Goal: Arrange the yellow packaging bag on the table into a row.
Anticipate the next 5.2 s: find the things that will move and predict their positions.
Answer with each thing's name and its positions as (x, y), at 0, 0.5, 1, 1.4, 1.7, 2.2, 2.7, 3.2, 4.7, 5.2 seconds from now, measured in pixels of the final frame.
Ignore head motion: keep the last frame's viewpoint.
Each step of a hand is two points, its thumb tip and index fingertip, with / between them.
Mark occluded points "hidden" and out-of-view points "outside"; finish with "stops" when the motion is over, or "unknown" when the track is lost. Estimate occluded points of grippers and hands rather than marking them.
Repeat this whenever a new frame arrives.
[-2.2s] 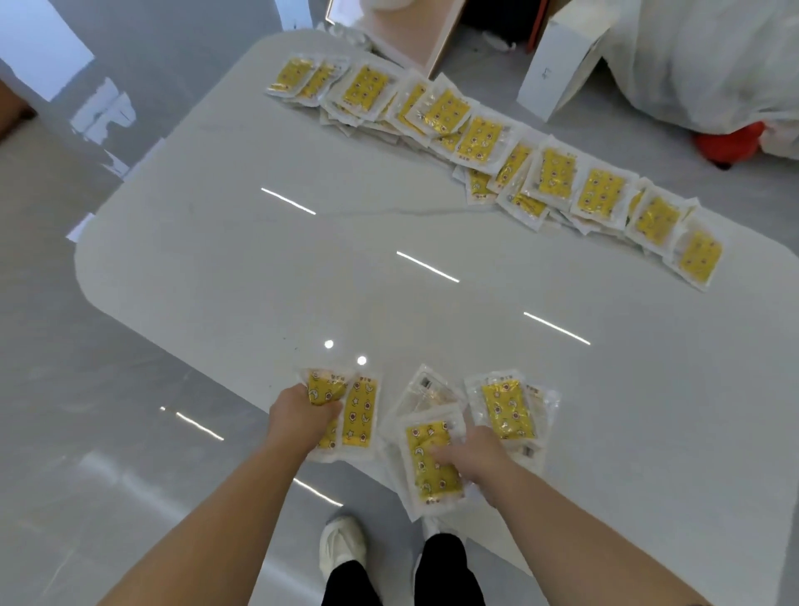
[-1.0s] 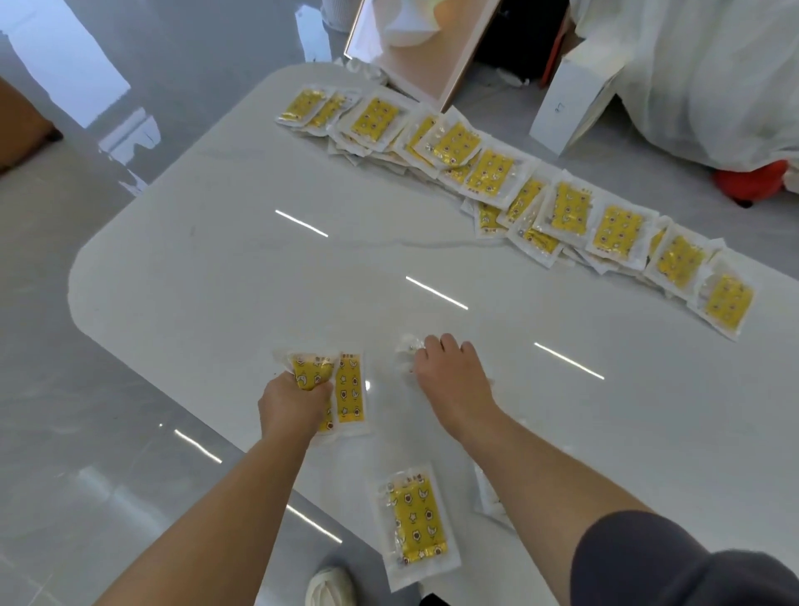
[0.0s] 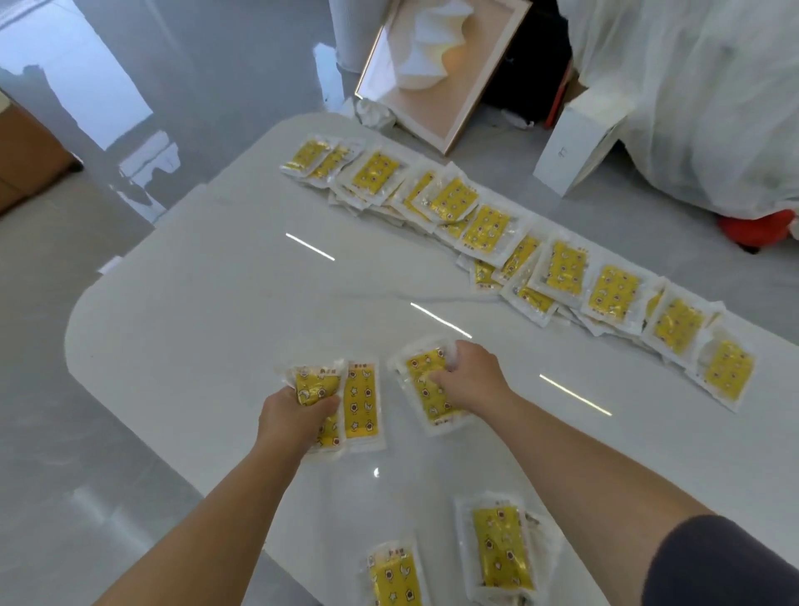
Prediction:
yellow packet in clear wrapper: (361, 400) (456, 229) (472, 216) (472, 212) stops
yellow packet in clear wrapper: (318, 400) (429, 212) (452, 189) (494, 210) (546, 243) (514, 229) stops
yellow packet in clear wrapper: (433, 384) (530, 249) (526, 242) (579, 255) (607, 271) (608, 281) stops
yellow packet in clear wrapper: (395, 581) (395, 581) (395, 581) (395, 581) (395, 581) (395, 581) (395, 581) (403, 595) (466, 530) (490, 537)
small stack of yellow packets: (502, 546) (502, 546) (502, 546) (502, 546) (502, 546) (502, 546) (502, 546) (500, 543) (621, 476) (586, 507)
left hand: (338, 400)/(328, 396) (444, 207)/(429, 208) (449, 188)/(443, 181) (498, 186)/(486, 182) (535, 218)/(533, 220) (532, 240)/(532, 225) (462, 458)/(463, 449) (421, 573)/(374, 534) (483, 537)/(488, 526) (498, 535)/(487, 524)
right hand: (435, 370)/(443, 368) (534, 229)/(557, 244) (533, 220)/(549, 234) (596, 237)/(594, 246) (629, 247)/(621, 263) (643, 282)/(651, 282) (536, 486)/(554, 475) (495, 531)/(511, 529) (622, 472)/(627, 472) (583, 498)/(592, 495)

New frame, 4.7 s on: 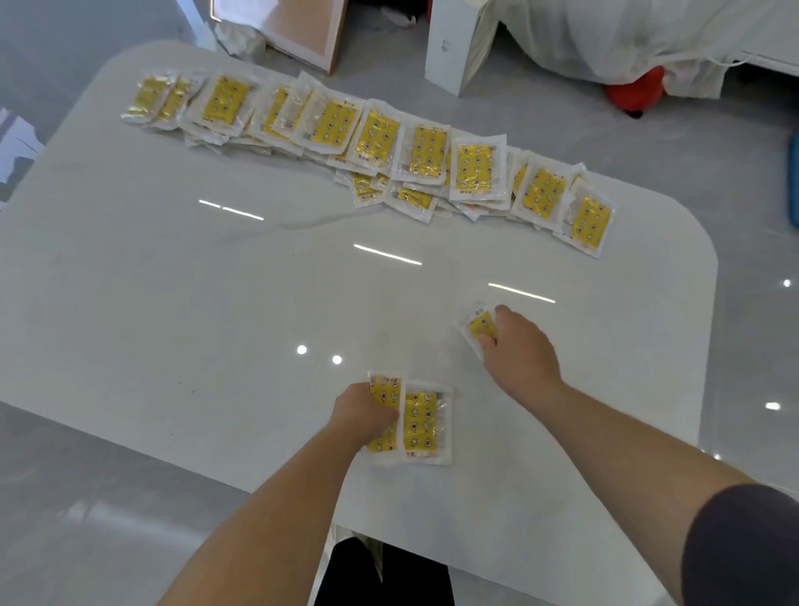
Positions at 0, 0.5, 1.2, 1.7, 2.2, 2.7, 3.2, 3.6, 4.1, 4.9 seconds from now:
yellow packet in clear wrapper: (385, 414) (411, 412) (401, 331) (486, 155) (491, 140) (505, 174) (497, 175) stops
yellow packet in clear wrapper: (422, 421) (432, 430) (424, 345) (507, 177) (532, 201) stops
small stack of yellow packets: (487, 331) (478, 367) (505, 328) (577, 187) (597, 204) (590, 217) stops
left hand: (391, 413)/(395, 404) (410, 410)/(399, 403) (413, 323)/(395, 314) (503, 141)/(479, 116) (491, 116)/(488, 102) (537, 165)/(531, 131) (551, 267)/(542, 232) (630, 297)/(616, 264) (722, 266)/(698, 238) (700, 129)/(678, 117)
right hand: (489, 328)/(494, 328) (474, 361)/(484, 358) (501, 318)/(507, 323) (571, 174)/(579, 178) (609, 187)/(602, 197) (607, 215)/(628, 202) (584, 294)/(592, 249) (663, 311)/(662, 263) (735, 283)/(720, 240) (739, 123)/(708, 97)

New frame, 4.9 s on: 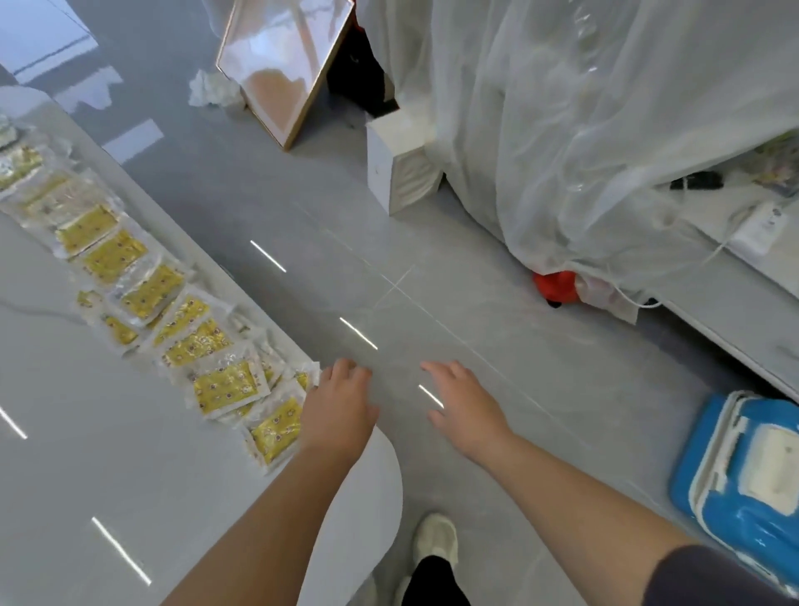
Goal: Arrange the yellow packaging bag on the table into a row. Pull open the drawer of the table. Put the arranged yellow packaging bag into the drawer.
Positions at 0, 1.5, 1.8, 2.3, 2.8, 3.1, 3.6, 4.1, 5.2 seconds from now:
white drawer with wood-grain bottom: hidden (204, 241) (212, 252) (222, 250) (236, 237) (242, 244) (258, 239) (258, 238) (253, 234)
left hand: (371, 398)/(367, 371) (225, 277)/(198, 248) (233, 283)/(200, 251) (243, 256)/(202, 250) (238, 274)/(209, 255) (238, 276)/(209, 257) (239, 282)/(209, 262) (244, 272)/(212, 252) (264, 409)/(245, 461)
right hand: (429, 406)/(423, 361) (258, 263)/(223, 255) (251, 272)/(214, 272) (275, 245)/(240, 249) (245, 236)/(246, 224) (262, 238)/(250, 220) (291, 216)/(274, 202) (286, 211)/(271, 182) (217, 376)/(191, 348)

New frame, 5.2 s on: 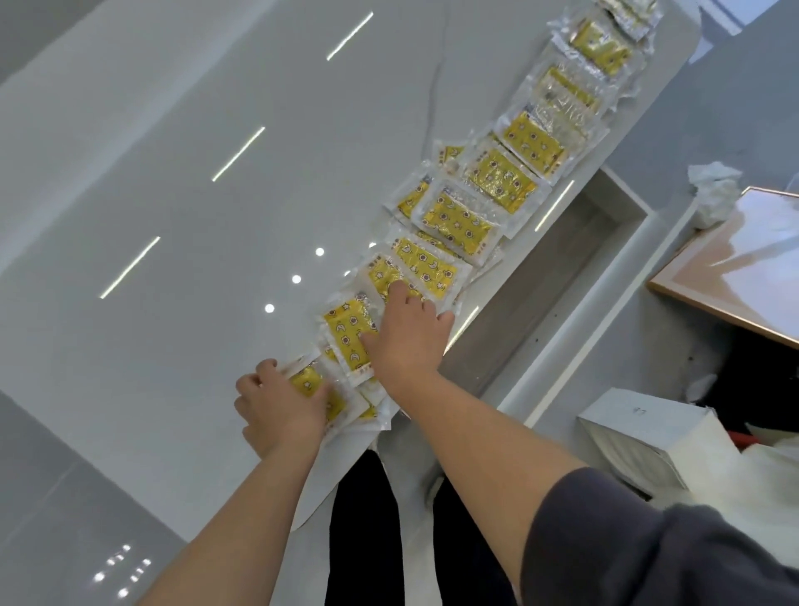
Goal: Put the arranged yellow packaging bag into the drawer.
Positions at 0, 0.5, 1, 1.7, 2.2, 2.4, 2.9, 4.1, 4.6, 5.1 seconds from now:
yellow packet in clear wrapper: (390, 280) (387, 287) (370, 294) (387, 288) (387, 287) (387, 287) (387, 287) (387, 289) (531, 346) (491, 344)
small stack of yellow packets: (316, 391) (308, 391) (303, 397) (303, 398) (307, 393) (306, 393) (295, 397) (295, 356) (472, 411) (446, 388)
left hand: (328, 379)/(272, 363) (332, 384)/(263, 391) (310, 387)/(288, 407) (306, 387)/(300, 405) (306, 382)/(301, 398) (304, 382)/(298, 396) (295, 386)/(289, 398) (298, 348)/(292, 357) (472, 404)/(465, 403) (446, 384)/(436, 391)
right hand: (363, 325)/(395, 290) (374, 322)/(374, 323) (377, 310)/(372, 288) (363, 349)/(366, 346) (354, 351)/(353, 336) (352, 351)/(350, 334) (339, 353)/(339, 334) (387, 281)/(398, 284) (530, 340)/(531, 335) (492, 339)/(497, 318)

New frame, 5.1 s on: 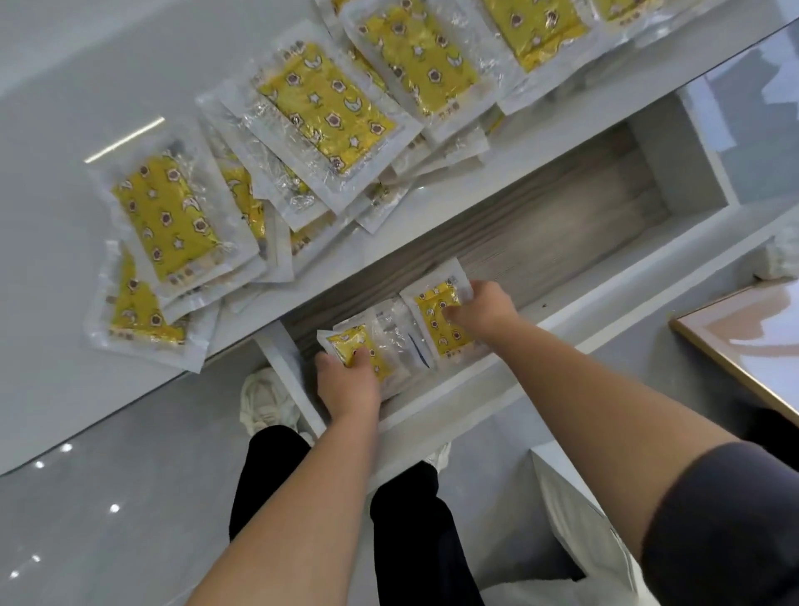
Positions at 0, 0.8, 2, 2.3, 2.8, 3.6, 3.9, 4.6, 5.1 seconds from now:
yellow packet in clear wrapper: (325, 107) (325, 107) (325, 107) (325, 107) (325, 107) (325, 107) (309, 88) (309, 106) (302, 109)
yellow packet in clear wrapper: (443, 317) (490, 281) (495, 270) (481, 276) (478, 283) hidden hidden hidden (393, 273)
yellow packet in clear wrapper: (165, 215) (165, 215) (165, 215) (165, 215) (165, 215) (165, 215) (188, 210) (190, 227) (193, 236)
small stack of yellow packets: (361, 354) (391, 344) (370, 357) (384, 348) (377, 350) (359, 350) stops
left hand: (359, 347)/(345, 353) (378, 339)/(375, 364) (342, 323)/(348, 331) (360, 334)/(364, 296) (391, 340)/(391, 297) (238, 244)/(232, 203) (215, 228)/(149, 118) (187, 187)/(131, 129) (175, 177)/(133, 158)
right hand: (443, 308)/(463, 284) (507, 276)/(512, 266) (450, 271)/(428, 246) (488, 284)/(499, 235) (490, 297)/(504, 258) (370, 168)/(372, 154) (298, 136)/(336, 60) (285, 162)/(332, 63) (282, 155)/(351, 64)

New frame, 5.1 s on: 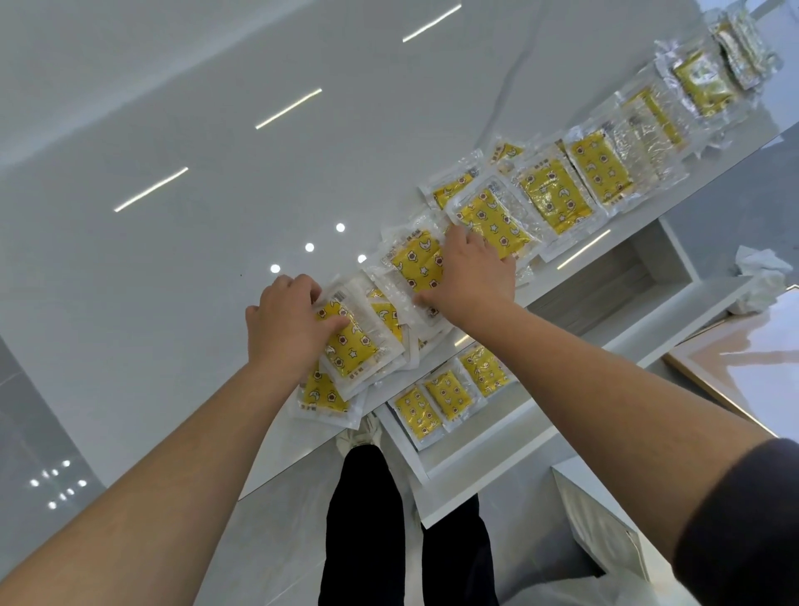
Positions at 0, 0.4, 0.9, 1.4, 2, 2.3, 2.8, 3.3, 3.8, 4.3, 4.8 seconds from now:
yellow packet in clear wrapper: (421, 261) (435, 288) (408, 283) (413, 271) (609, 330) (614, 296) (624, 283) (609, 273) (629, 265) stops
yellow packet in clear wrapper: (346, 337) (354, 356) (352, 362) (354, 348) (521, 366) (565, 354) (569, 319) (567, 311) (577, 309) (582, 303) (583, 300)
left hand: (349, 309)/(322, 298) (348, 322)/(337, 314) (348, 319)/(340, 314) (350, 319)/(340, 327) (516, 341)/(517, 349) (559, 347)/(559, 355) (566, 294)/(563, 296) (566, 283)/(558, 285) (575, 279)/(571, 286) (561, 312)/(574, 285) (550, 336)/(571, 313)
right hand: (413, 293)/(451, 235) (430, 298)/(455, 297) (415, 291)/(427, 274) (419, 282)/(440, 277) (608, 339)/(611, 329) (614, 300)/(619, 294) (624, 283)/(629, 278) (610, 275)/(612, 266) (654, 268)/(649, 265) (648, 284)/(636, 257) (617, 299)/(609, 273)

